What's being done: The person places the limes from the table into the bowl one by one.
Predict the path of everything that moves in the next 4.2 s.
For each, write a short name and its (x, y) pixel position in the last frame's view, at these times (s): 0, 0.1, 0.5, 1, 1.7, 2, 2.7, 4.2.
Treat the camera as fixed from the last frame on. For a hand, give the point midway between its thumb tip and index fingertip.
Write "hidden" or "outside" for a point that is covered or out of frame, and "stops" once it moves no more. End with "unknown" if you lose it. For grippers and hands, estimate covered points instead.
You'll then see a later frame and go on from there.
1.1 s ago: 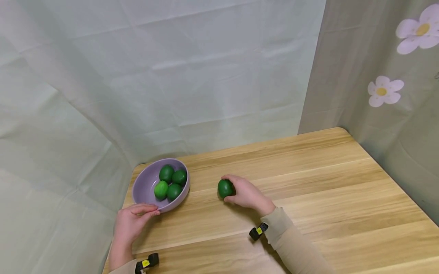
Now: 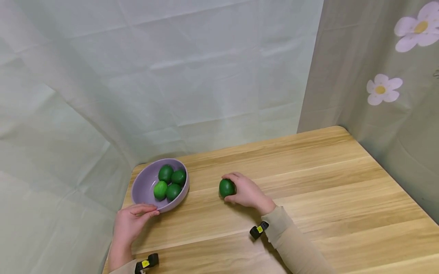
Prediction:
dark green lime: (227, 188) (227, 188) (227, 188) (229, 186) (229, 184) (229, 184) (226, 180) (180, 179)
right hand: (216, 189) (216, 189) (216, 188) (217, 187) (218, 185) (218, 185) (214, 180) (169, 180)

